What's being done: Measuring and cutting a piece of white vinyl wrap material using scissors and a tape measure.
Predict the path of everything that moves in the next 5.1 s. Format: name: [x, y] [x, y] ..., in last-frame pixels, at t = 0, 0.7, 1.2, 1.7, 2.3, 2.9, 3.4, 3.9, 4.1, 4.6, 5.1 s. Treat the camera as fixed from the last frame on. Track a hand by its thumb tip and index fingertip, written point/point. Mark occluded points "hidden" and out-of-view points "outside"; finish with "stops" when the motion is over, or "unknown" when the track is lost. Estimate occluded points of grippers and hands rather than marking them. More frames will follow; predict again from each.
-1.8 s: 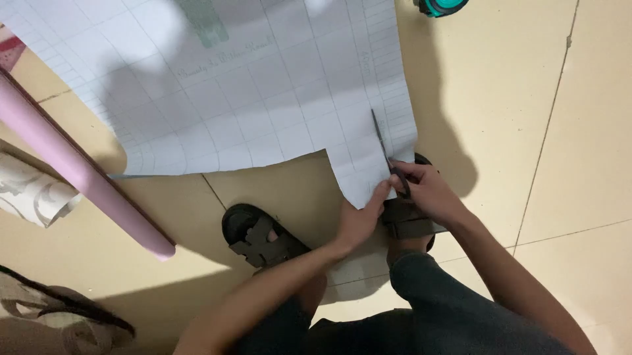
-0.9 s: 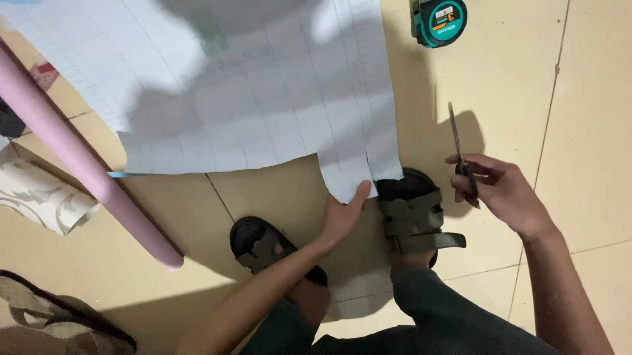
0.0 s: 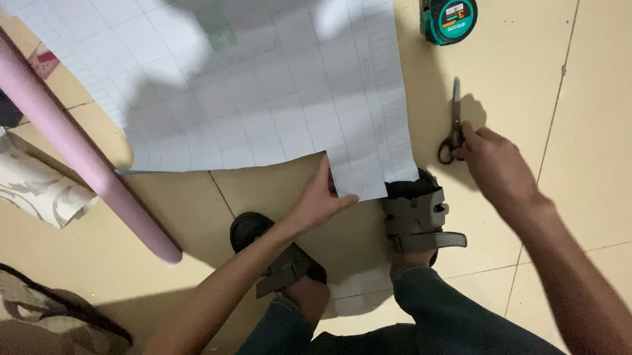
white gridded vinyl sheet: [235, 61] [239, 52] [238, 49] [237, 58] [240, 63] [239, 69] stops
teal and black tape measure: [448, 20] [450, 24] [446, 24] [403, 179] [375, 200] [431, 192] [426, 191] [419, 192] [420, 198] [420, 196] [453, 184]
left hand: [358, 196]/[339, 149] [358, 196]/[345, 146] [358, 196]/[346, 154] [348, 191]/[336, 173] [360, 198]/[360, 188] [349, 201]/[348, 200] [340, 213]/[359, 179] [336, 210]/[358, 180] [342, 195]/[352, 182] [334, 196]/[344, 186] [338, 194]/[346, 189]
right hand: [465, 153]/[464, 128] [467, 50]/outside [434, 75]/outside [384, 208]/[392, 172] [363, 222]/[365, 188] [410, 196]/[418, 201] [411, 198]/[417, 200] [409, 199]/[410, 198] [406, 207]/[409, 205] [407, 207]/[414, 207] [438, 209]/[455, 180]

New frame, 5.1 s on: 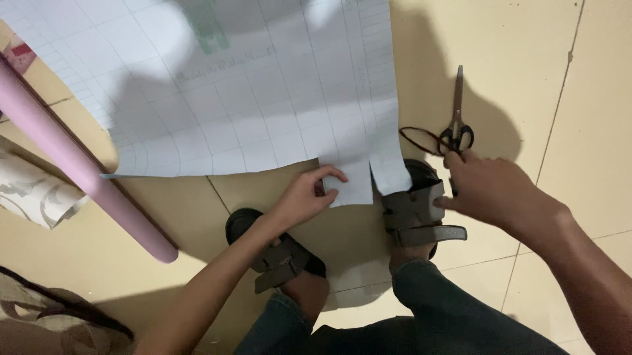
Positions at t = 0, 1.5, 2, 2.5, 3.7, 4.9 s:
white gridded vinyl sheet: [227, 61] [232, 52] [235, 56] [231, 55] [225, 45] [224, 43]
black-handled scissors: [457, 117] [457, 117] [457, 117] [457, 117] [458, 124] [466, 140]
teal and black tape measure: [452, 179] [507, 109] stops
right hand: [437, 204]/[454, 174] [401, 176]/[406, 190] [410, 163]/[430, 188] [455, 140]/[467, 134] [457, 144]/[469, 144] [461, 165]/[465, 136]

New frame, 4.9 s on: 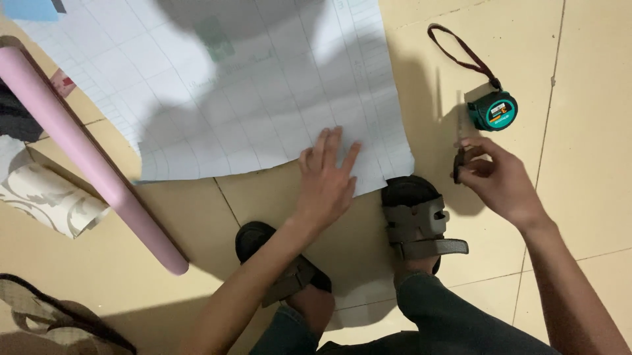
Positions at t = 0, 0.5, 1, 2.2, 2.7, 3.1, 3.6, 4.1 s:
white gridded vinyl sheet: [235, 64] [235, 62] [235, 62] [230, 56] [249, 62] [288, 75] [262, 52] [289, 154]
black-handled scissors: [459, 150] [421, 165] [426, 162] [417, 149] [432, 154] [467, 110] [502, 25] [408, 170]
left hand: [351, 178]/[357, 145] [363, 185]/[378, 157] [356, 169]/[366, 151] [361, 196]/[361, 178] [382, 217]/[384, 196] [381, 243]/[355, 234] [305, 201]/[309, 207] [381, 269]/[376, 270]
right hand: [456, 174]/[458, 146] [398, 170]/[415, 166] [404, 166]/[419, 160] [415, 164]/[406, 150] [408, 167]/[425, 162] [481, 134]/[470, 113] [472, 62]/[491, 24] [395, 169]/[387, 148]

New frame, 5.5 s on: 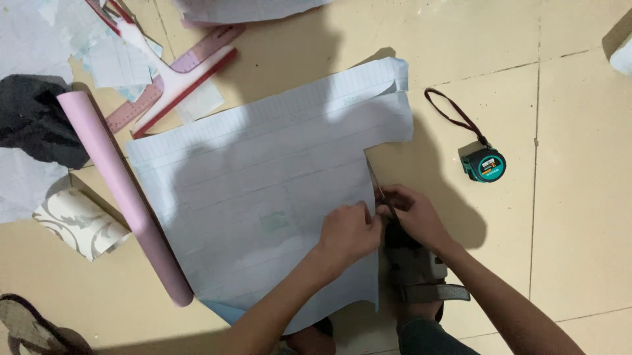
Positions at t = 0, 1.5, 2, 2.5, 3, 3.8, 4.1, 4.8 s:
black-handled scissors: [380, 192] [374, 177] stops
left hand: [375, 214]/[364, 226] [376, 231]/[369, 240] stops
right hand: [372, 205]/[374, 190] [369, 191]/[369, 177] [370, 190]/[370, 177] [369, 190]/[369, 179] [369, 184]/[369, 176] stops

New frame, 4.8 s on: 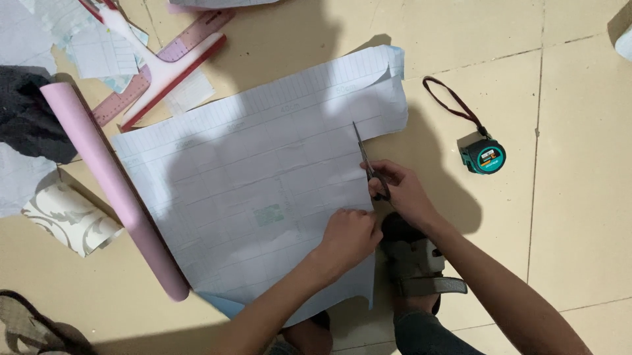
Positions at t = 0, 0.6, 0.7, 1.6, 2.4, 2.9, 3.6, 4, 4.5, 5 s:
black-handled scissors: [367, 166] [366, 165] [366, 165] [367, 167] [366, 164] [365, 161] [364, 157] [364, 152] [366, 159] [366, 157]
left hand: [375, 226]/[367, 232] [375, 226]/[365, 234] [373, 222]/[364, 232] [366, 87]/[362, 85] [375, 79]/[369, 77] stops

